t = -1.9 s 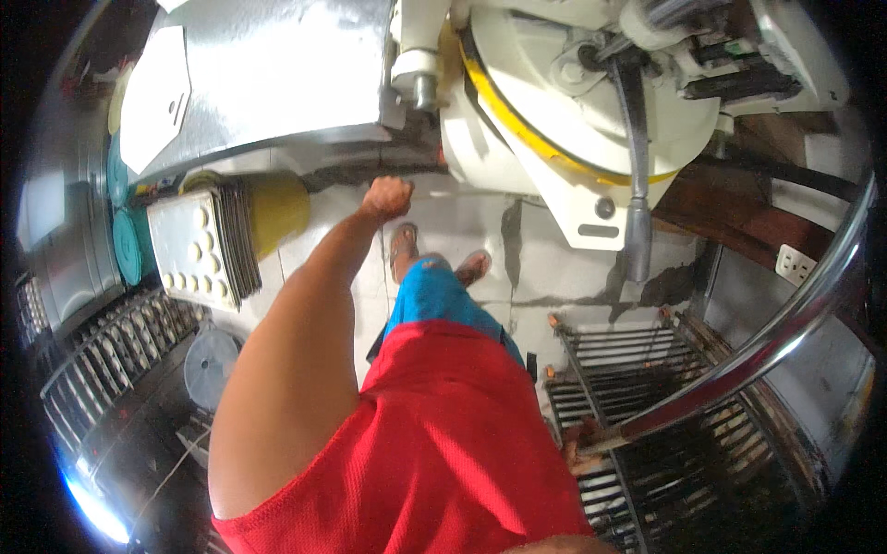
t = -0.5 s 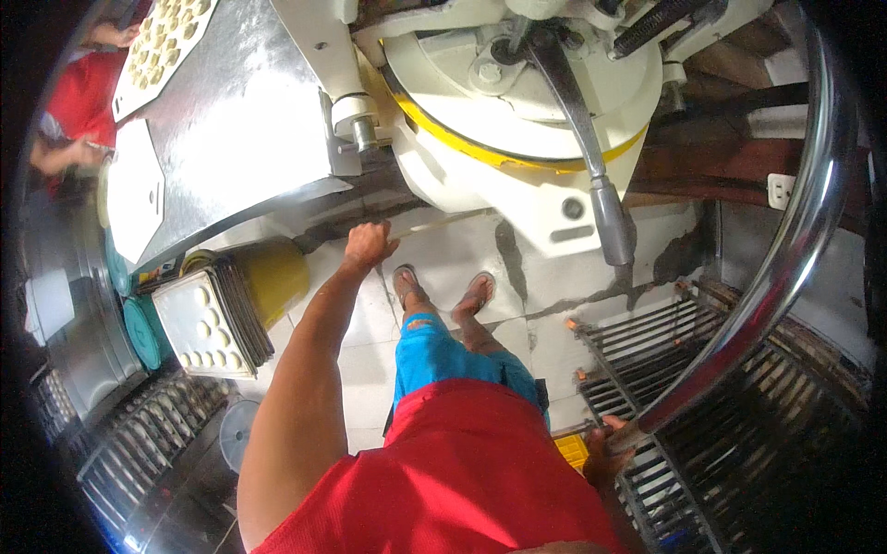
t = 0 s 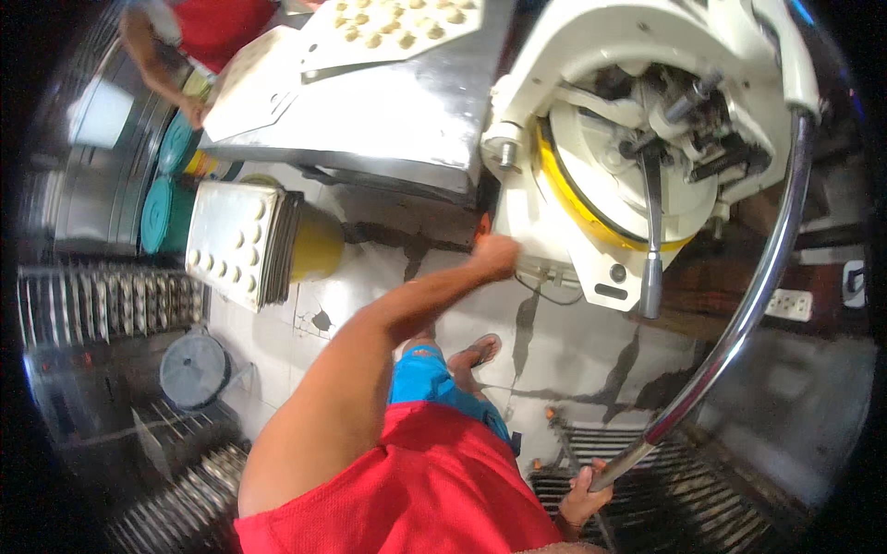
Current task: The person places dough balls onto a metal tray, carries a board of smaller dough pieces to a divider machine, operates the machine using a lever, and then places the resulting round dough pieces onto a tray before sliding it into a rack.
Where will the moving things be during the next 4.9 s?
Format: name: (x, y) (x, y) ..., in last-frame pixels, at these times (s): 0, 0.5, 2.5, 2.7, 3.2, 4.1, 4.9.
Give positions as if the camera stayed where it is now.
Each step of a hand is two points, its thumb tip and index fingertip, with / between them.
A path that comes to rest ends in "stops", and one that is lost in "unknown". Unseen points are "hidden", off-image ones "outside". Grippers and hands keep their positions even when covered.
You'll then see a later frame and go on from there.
long curved chrome lever: (759, 294) (790, 374) hidden hidden hidden hidden hidden
white octagonal dough board: (610, 266) (610, 266) (585, 248) (582, 282) (491, 302) (238, 130) (229, 112)
left hand: (509, 269)/(504, 255) (471, 223)/(470, 213) (480, 206)/(487, 218) (487, 216)/(500, 231) (388, 279)/(418, 279) (199, 192)/(208, 183) (204, 187)/(209, 191)
right hand: (585, 468)/(595, 463) (605, 529)/(603, 528) (625, 344)/(613, 339) (624, 394)/(610, 389) (613, 415)/(596, 410) (322, 51)/(324, 60) (241, 57)/(246, 52)

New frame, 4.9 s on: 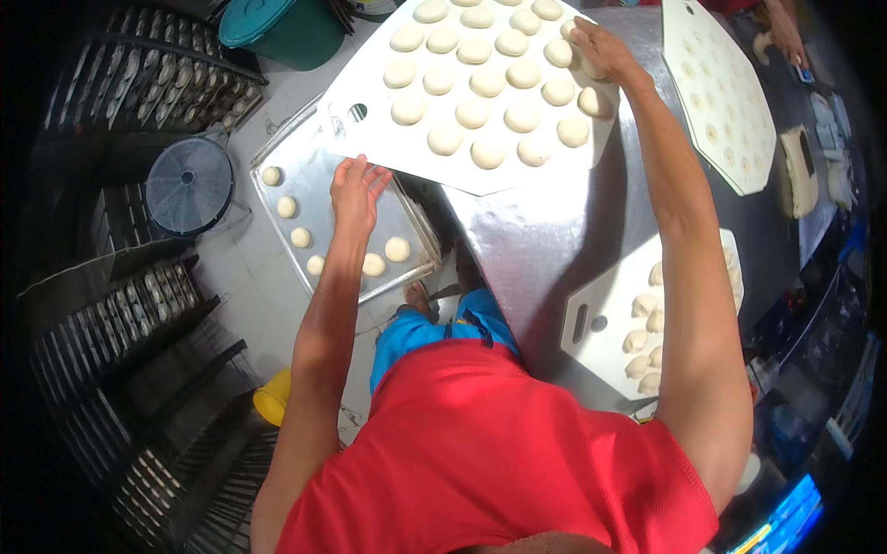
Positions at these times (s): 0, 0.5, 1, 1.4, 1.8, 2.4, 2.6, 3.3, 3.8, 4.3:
white octagonal dough board: (482, 83) (494, 110) (518, 158) (512, 121) stops
round dough ball: hidden hidden (467, 204) (467, 204) (448, 169) (436, 166) (330, 216) stops
round dough ball: hidden hidden (483, 150) (483, 150) (483, 150) (436, 164) (335, 209) (287, 203) (287, 156) (273, 159)
round dough ball: hidden hidden hidden (572, 175) (545, 180) (560, 204) (564, 202) (313, 186) stops
round dough ball: hidden hidden hidden (531, 218) (522, 188) (527, 219) (531, 220) (323, 170) (312, 146) (298, 131)
left hand: (359, 157)/(359, 157) (368, 178)/(369, 178) (371, 113)/(370, 105) (443, 154)/(445, 141) (456, 175)/(452, 155) (441, 175)/(427, 155) (345, 207)/(333, 202) (302, 199)/(297, 188) (308, 154)/(294, 143) (388, 178)/(380, 160)
right hand: (576, 28)/(582, 14) (593, 54)/(618, 44) (607, 205)/(635, 196) (588, 188)/(597, 171) (532, 184)/(540, 165) (539, 217)/(549, 200) (539, 207)/(556, 197) (326, 175)/(339, 162) (330, 142)/(333, 129) (409, 94)/(417, 76)

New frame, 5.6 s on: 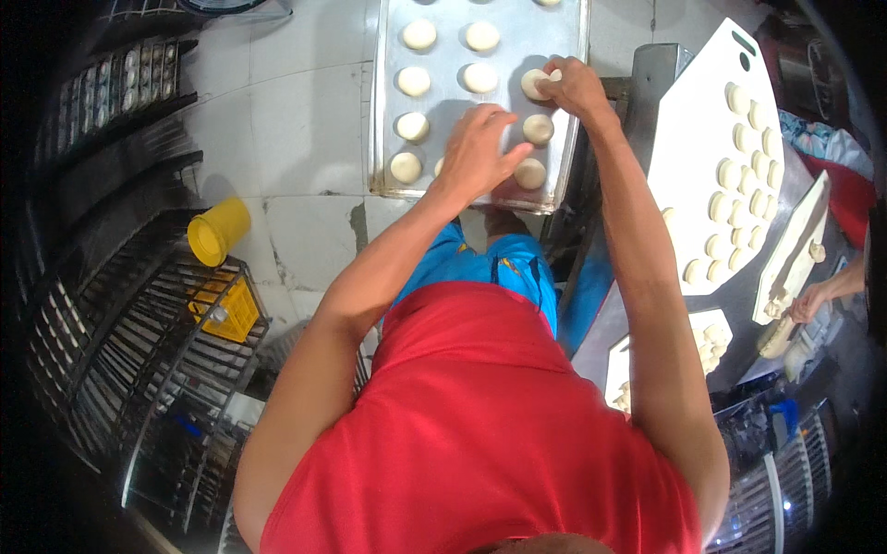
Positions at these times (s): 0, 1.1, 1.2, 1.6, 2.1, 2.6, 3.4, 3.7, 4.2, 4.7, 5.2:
metal baking tray: (478, 76) (482, 87) (482, 93) (430, 120) (223, 216) (141, 311) (93, 282) (84, 292) (82, 295) (81, 280) hidden
round dough ball: (556, 76) (502, 39) (502, 39) (502, 39) (502, 39) (502, 39) (502, 39) hidden hidden hidden hidden
left hand: (515, 142)/(507, 115) (380, 110)/(384, 122) (374, 109)/(383, 124) (325, 174)/(344, 181) (238, 288)/(243, 283) (181, 347)/(182, 338) (114, 325)/(116, 316) (104, 311)/(103, 302) (92, 300)/(94, 297) (92, 296)/(92, 288) (222, 239)/(226, 224)
right hand: (541, 79)/(552, 65) (585, 162)/(585, 164) (584, 159)/(579, 166) (557, 152)/(559, 178) (278, 186)/(313, 165) (125, 267)/(140, 255) (81, 225)/(84, 213) (71, 241)/(78, 232) (135, 176)/(145, 171) (183, 211)/(194, 202) (289, 269)/(305, 261)

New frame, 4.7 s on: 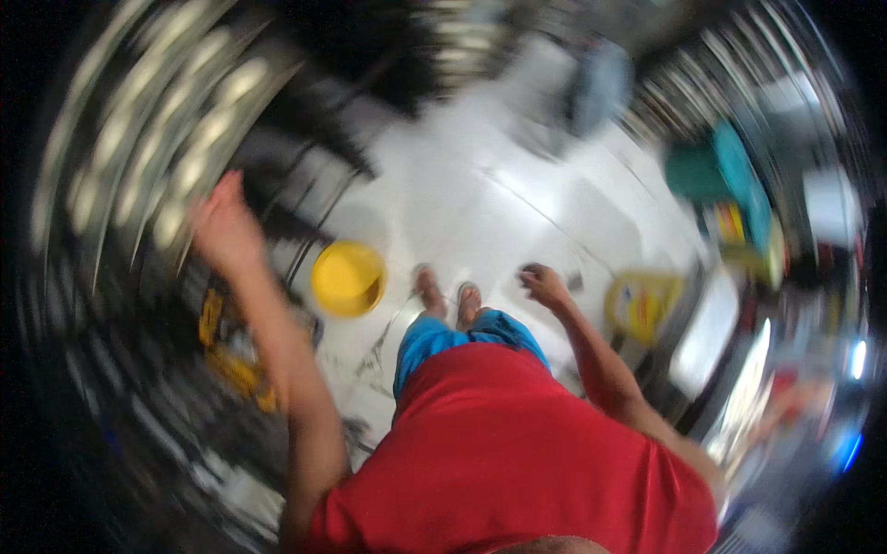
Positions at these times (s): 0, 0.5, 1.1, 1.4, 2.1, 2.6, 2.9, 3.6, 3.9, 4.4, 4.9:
round dough ball: hidden hidden hidden hidden (750, 350) (740, 372) (702, 344) (683, 338) stops
round dough ball: hidden hidden (739, 379) (739, 379) (739, 379) (740, 377) (706, 347) (695, 345) stops
round dough ball: hidden hidden hidden (736, 399) (736, 399) (734, 399) (724, 373) (701, 351) stops
round dough ball: hidden hidden hidden (743, 400) (741, 391) (737, 405) (727, 379) (701, 355) stops
left hand: (207, 204)/(217, 189) (544, 334)/(549, 321) (708, 374)/(709, 367) (747, 376)/(750, 372) (743, 358)/(742, 353) (736, 377)/(736, 367) (704, 347)/(700, 337) (680, 339)/(682, 328) (685, 353)/(696, 338) (681, 370)/(694, 348) (685, 361)/(697, 341)
right hand: (518, 274)/(519, 273) (579, 384)/(578, 382) (711, 421)/(707, 419) (738, 404)/(736, 406) (743, 389)/(743, 386) (735, 398)/(733, 401) (722, 376)/(723, 371) (699, 354)/(700, 348) (697, 358)/(706, 348) (686, 364)/(698, 349) (720, 373)/(726, 364)

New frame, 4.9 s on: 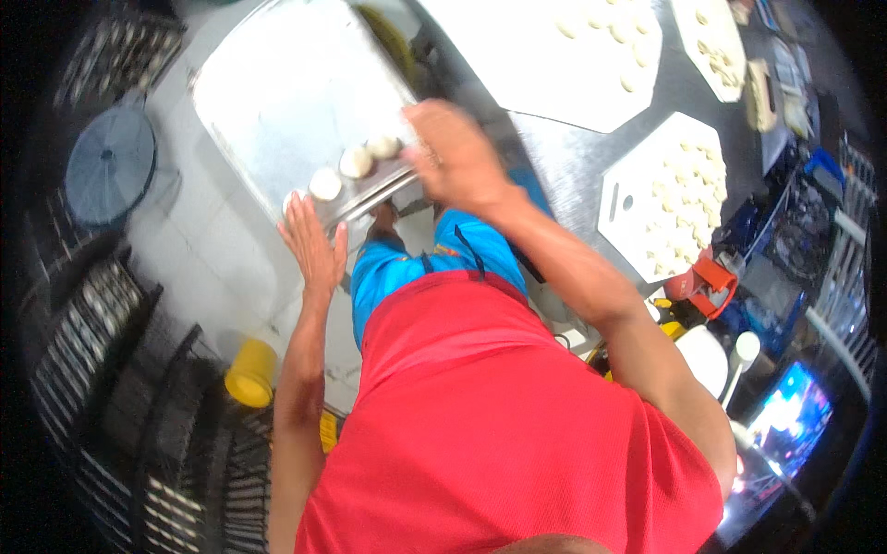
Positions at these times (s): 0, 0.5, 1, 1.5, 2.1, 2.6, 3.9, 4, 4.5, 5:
round dough ball: hidden (577, 22) (401, 91) (275, 184) (274, 176) stops
round dough ball: hidden (597, 15) (421, 76) (288, 169) (239, 126) (235, 106) stops
round dough ball: hidden (628, 74) (536, 63) (409, 72) (251, 137) stops
round dough ball: hidden (647, 51) (623, 17) (384, 84) (292, 102) (227, 72) (215, 76) stops
round dough ball: hidden hidden hidden hidden hidden hidden outside outside (344, 104) (360, 112)
round dough ball: hidden hidden hidden hidden hidden hidden outside outside (364, 104) (335, 114)
round dough ball: hidden hidden hidden hidden hidden hidden outside outside outside (336, 70)
round dough ball: hidden hidden hidden hidden hidden hidden hidden hidden outside (354, 57)
left hand: (347, 216)/(312, 186) (581, 34)/(565, 10) (609, 27)/(599, 9) (289, 165)/(279, 164) (241, 124)/(234, 115) (240, 106)/(224, 105) outside outside (366, 104)/(355, 97) (347, 109)/(334, 101)
right hand: (430, 146)/(426, 112) (637, 58)/(634, 59) (619, 28)/(627, 30) (385, 82)/(396, 62) (278, 110)/(287, 88) (229, 72)/(234, 56) outside outside outside (342, 67)/(348, 49)

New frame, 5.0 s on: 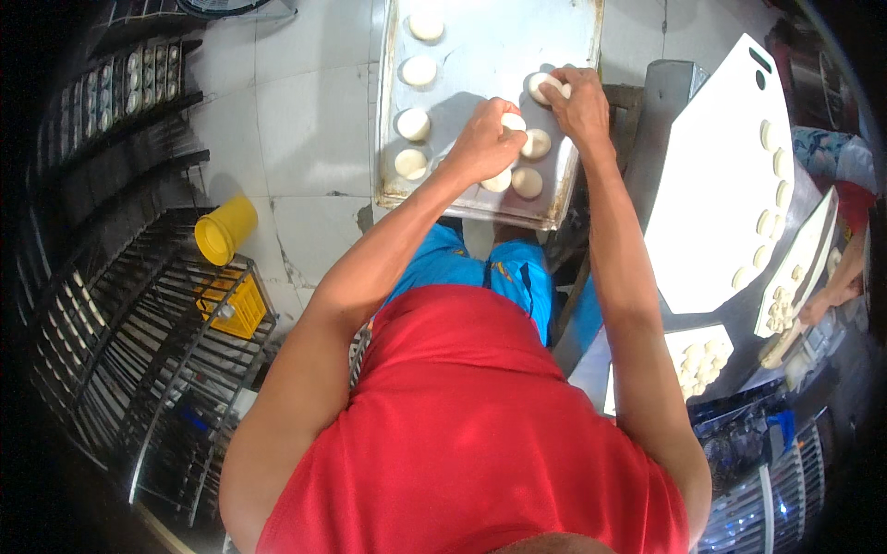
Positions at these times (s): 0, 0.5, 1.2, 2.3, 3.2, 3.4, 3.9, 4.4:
round dough ball: (511, 125) (556, 46) hidden (552, 43) stops
round dough ball: (565, 91) (590, 102) hidden outside stops
round dough ball: hidden hidden hidden hidden (747, 109) (775, 140) (478, 126) (466, 127)
round dough ball: hidden hidden hidden hidden (781, 161) (781, 161) (668, 78) (494, 26)
round dough ball: hidden hidden hidden (753, 291) (748, 270) (758, 286) (574, 135) (481, 77)
round dough ball: hidden hidden hidden (771, 269) (771, 269) (771, 269) (531, 123) (530, 89)
left hand: (524, 130)/(516, 108) (560, 45)/(549, 17) (504, 185)/(511, 161) (622, 202)/(645, 183) (751, 109)/(748, 92) (766, 151)/(763, 125) (478, 128)/(469, 108) (490, 35)/(488, 18)
right hand: (546, 87)/(561, 74) (587, 101)/(599, 90) (568, 126)/(579, 123) (711, 272)/(723, 266) (754, 246)/(755, 250) (764, 259)/(770, 260) (543, 126)/(556, 105) (522, 85)/(531, 78)

